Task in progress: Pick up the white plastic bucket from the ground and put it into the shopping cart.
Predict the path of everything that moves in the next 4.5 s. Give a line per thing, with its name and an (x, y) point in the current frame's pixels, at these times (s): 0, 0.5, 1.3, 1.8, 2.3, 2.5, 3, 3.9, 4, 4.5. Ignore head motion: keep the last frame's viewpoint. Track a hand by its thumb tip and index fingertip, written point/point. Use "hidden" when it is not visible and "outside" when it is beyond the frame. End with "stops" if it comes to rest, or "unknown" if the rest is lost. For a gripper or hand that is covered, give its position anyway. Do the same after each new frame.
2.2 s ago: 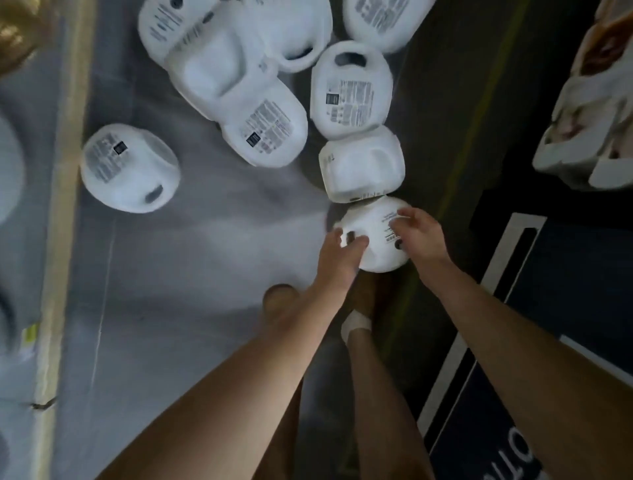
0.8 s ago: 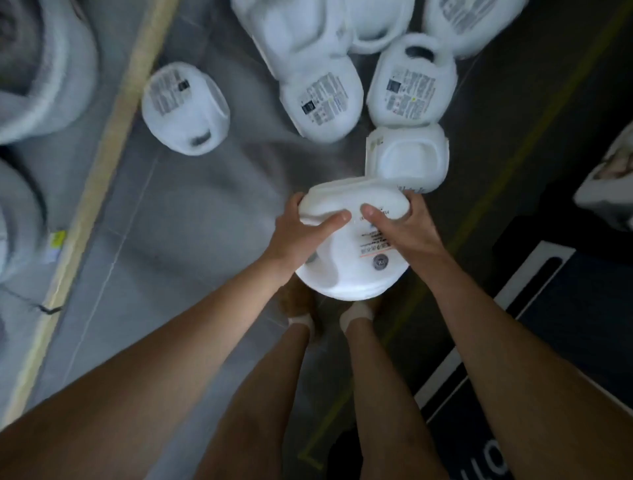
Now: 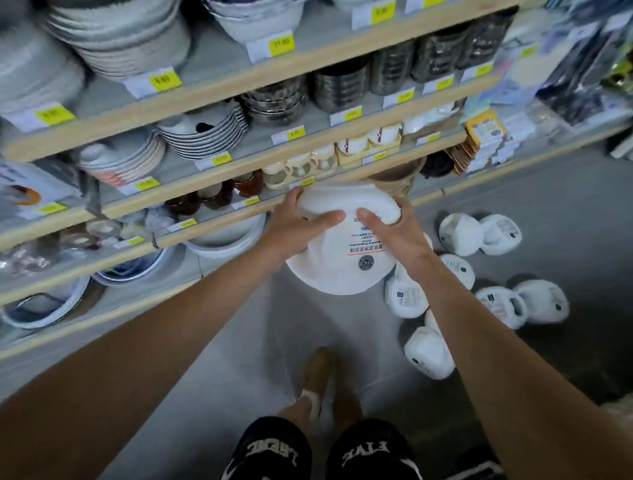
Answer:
white plastic bucket: (343, 239) outside outside outside outside outside outside outside outside outside
left hand: (345, 211)/(309, 184) outside outside outside outside outside outside outside outside outside
right hand: (357, 213)/(381, 203) (39, 233)/(73, 177) outside outside outside outside outside outside outside outside

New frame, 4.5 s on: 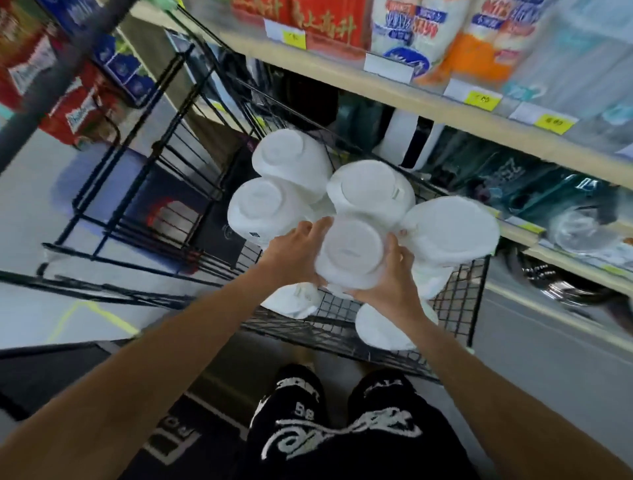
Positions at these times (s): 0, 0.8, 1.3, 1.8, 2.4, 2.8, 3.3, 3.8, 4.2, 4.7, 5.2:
white plastic bucket: (350, 254) (337, 232) (343, 240) (385, 284) hidden hidden hidden hidden hidden hidden hidden
left hand: (327, 285)/(326, 217) (315, 268)/(326, 211) (342, 237)/(350, 194) outside outside outside unknown
right hand: (337, 293)/(380, 234) (334, 275)/(377, 227) (374, 261)/(408, 235) outside outside outside unknown

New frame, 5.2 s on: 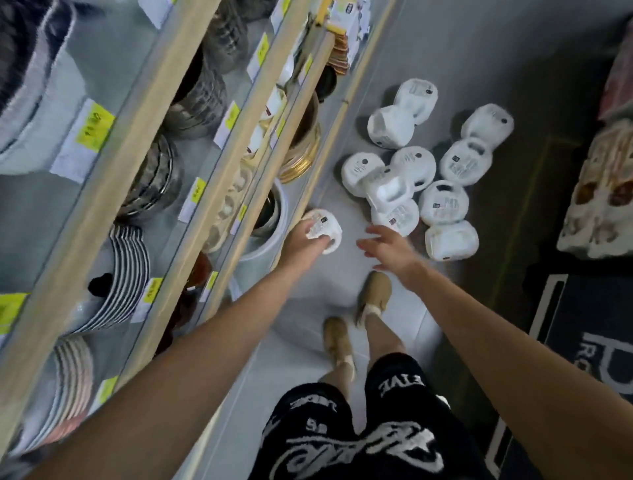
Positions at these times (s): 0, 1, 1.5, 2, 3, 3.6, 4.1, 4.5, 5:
white plastic bucket: (322, 231) (322, 231) (323, 232) (336, 244) (353, 245) (296, 413) outside outside outside
left hand: (329, 237)/(315, 221) (331, 222)/(327, 205) (328, 228)/(320, 209) (333, 240)/(321, 227) (345, 243)/(322, 234) (283, 428)/(258, 421) outside outside outside
right hand: (356, 240)/(363, 229) (337, 225)/(347, 227) (327, 231)/(340, 232) (337, 240)/(356, 236) (357, 238)/(372, 220) (286, 395)/(276, 340) outside outside outside

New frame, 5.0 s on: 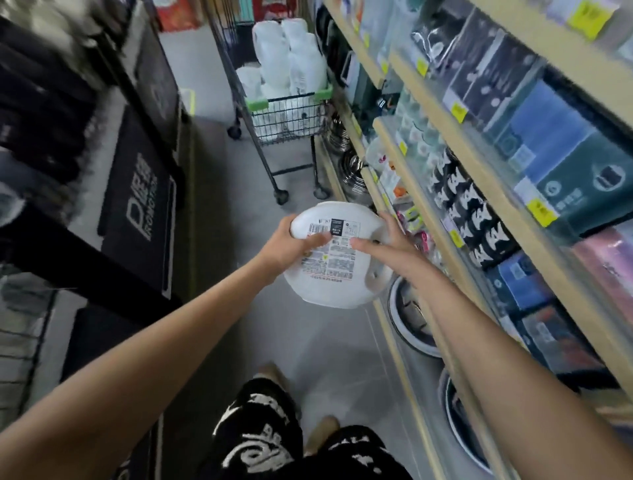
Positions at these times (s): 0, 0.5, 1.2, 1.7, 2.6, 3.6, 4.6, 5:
white plastic bucket: (337, 254) (282, 130) (252, 50) (255, 37) (271, 49) (261, 27) hidden hidden
left hand: (335, 234)/(313, 221) (274, 117)/(266, 117) (254, 36)/(248, 31) (260, 21)/(256, 35) (271, 51)/(278, 60) (298, 4)/outside outside outside
right hand: (348, 238)/(373, 210) (287, 114)/(308, 108) (261, 57)/(278, 52) (261, 56)/(284, 42) (263, 76)/(290, 61) (305, 22)/(326, 19) outside outside

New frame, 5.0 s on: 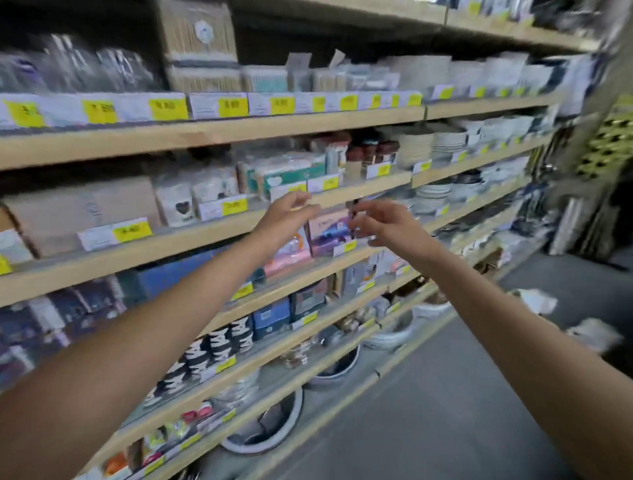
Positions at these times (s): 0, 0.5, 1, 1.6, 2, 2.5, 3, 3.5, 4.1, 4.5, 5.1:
white plastic bucket: hidden (524, 325) (524, 325) (524, 325) (524, 325) (524, 325) (524, 325) (525, 324) (532, 319) (547, 281) (550, 222)
left hand: (318, 204)/(313, 193) (429, 222)/(426, 220) (516, 224)/(510, 222) (563, 218)/(559, 220) (569, 215)/(566, 218) (561, 251)/(562, 252) (535, 290)/(535, 292) (529, 311)/(519, 316) (535, 300)/(520, 308) (548, 262)/(529, 274) (544, 209)/(528, 218)
right hand: (356, 217)/(352, 210) (452, 235)/(448, 234) (538, 235)/(534, 235) (576, 224)/(573, 226) (581, 225)/(578, 228) (574, 262)/(573, 266) (545, 299)/(550, 308) (537, 306)/(538, 324) (539, 305)/(541, 314) (553, 266)/(558, 274) (555, 207)/(557, 213)

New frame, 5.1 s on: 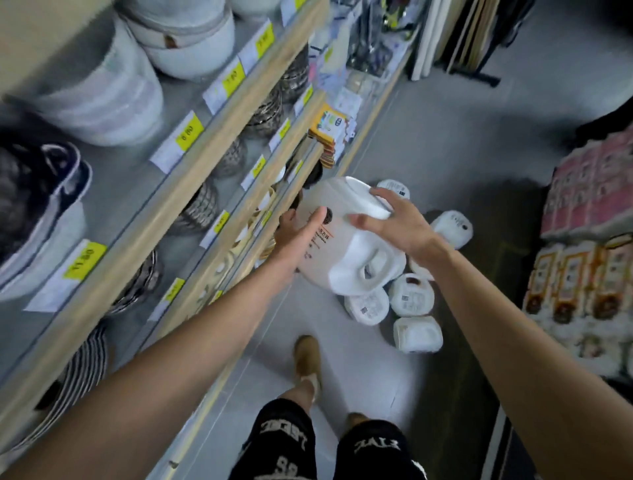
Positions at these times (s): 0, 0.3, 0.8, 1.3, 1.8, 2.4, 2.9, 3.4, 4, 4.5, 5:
white plastic bucket: (346, 238) (317, 306) outside outside hidden hidden hidden hidden hidden hidden hidden
left hand: (325, 204)/(306, 210) (267, 282)/(258, 276) outside unknown
right hand: (347, 213)/(365, 189) (314, 309)/(324, 250) outside unknown

